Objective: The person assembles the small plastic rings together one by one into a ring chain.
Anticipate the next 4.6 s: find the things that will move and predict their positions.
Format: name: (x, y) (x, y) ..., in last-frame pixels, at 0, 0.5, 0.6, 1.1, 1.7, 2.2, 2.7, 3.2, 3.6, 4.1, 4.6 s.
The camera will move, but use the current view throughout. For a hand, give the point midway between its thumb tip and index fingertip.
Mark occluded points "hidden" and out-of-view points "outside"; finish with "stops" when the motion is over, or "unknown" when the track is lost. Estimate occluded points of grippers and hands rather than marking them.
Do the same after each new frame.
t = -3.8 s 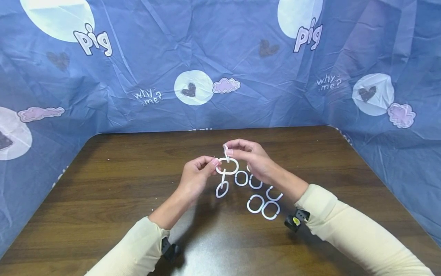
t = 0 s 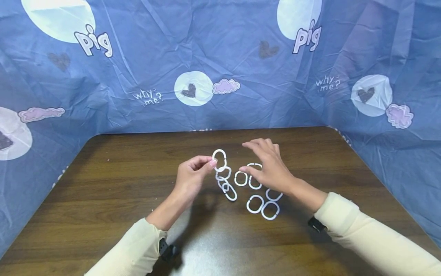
white plastic ring: (274, 193) (274, 193) (274, 193) (274, 193) (275, 193) (276, 192) (275, 192) (274, 187) (273, 175) (265, 171) (257, 169)
right hand: (238, 156) (254, 168) (257, 170) (263, 180) (265, 187) (267, 188) (266, 188) (265, 183) (264, 173) (256, 168) (248, 167)

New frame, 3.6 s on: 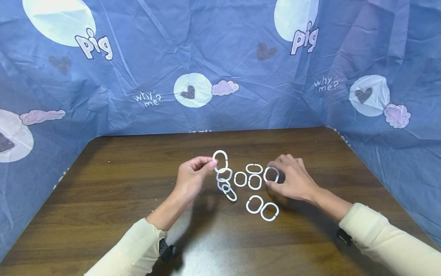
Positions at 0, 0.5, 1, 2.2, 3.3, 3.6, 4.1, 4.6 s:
white plastic ring chain: (224, 177) (225, 177) (225, 177) (226, 179) (228, 184) stops
white plastic ring: (271, 175) (263, 171) (254, 168) (239, 166) (237, 157) (236, 155) (234, 157) (230, 161)
left hand: (214, 161) (216, 161) (215, 161) (216, 163) (219, 167) (219, 166) (219, 163) (223, 165)
right hand: (263, 173) (255, 169) (247, 167) (232, 164) (230, 155) (230, 153) (228, 156) (224, 160)

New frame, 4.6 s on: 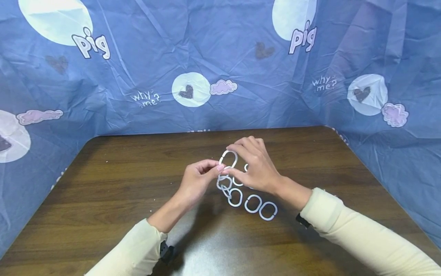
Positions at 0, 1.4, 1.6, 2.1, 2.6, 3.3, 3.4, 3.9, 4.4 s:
white plastic ring: (253, 181) (253, 181) (253, 181) (253, 181) (253, 181) (251, 182) (251, 182) (253, 179) (253, 166)
left hand: (222, 165) (213, 161) stops
right hand: (223, 159) (251, 173) (251, 176) (246, 179) (246, 180) (245, 180) (245, 180) (246, 178) (247, 167)

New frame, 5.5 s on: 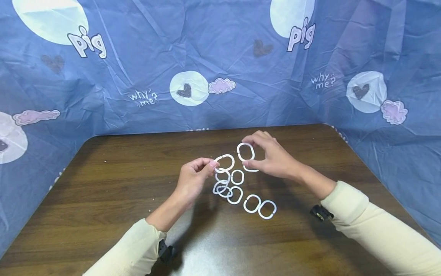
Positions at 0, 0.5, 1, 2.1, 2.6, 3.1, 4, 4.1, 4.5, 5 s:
white plastic ring: (245, 152) (236, 155) (230, 157) (234, 152) (229, 154) (224, 158) (219, 161) stops
right hand: (239, 153) (230, 154) (225, 157) (228, 153) (224, 155) (221, 160) (244, 158) (246, 159) (247, 164) (245, 165)

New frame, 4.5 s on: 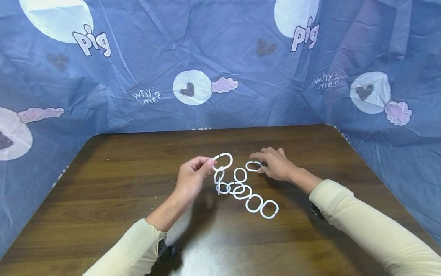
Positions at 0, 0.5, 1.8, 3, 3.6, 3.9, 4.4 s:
white plastic ring: (254, 166) (254, 166) (251, 165) (251, 149) (246, 143) (244, 141) (233, 150)
right hand: (250, 163) (248, 164) (249, 162) (251, 144) (247, 140) (244, 138) (233, 145)

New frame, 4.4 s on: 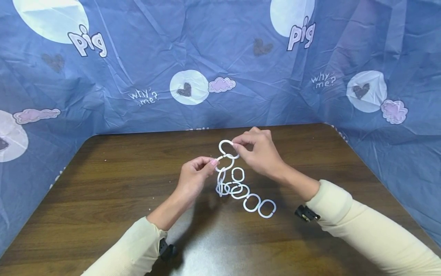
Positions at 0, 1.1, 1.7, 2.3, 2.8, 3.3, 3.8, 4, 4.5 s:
white plastic ring: (229, 150) (230, 159) (236, 170) (235, 169) (232, 173) (225, 169) (220, 168) stops
right hand: (230, 145) (229, 152) (232, 164) (233, 166) (230, 171) (238, 168) (244, 175) (247, 183) (256, 203)

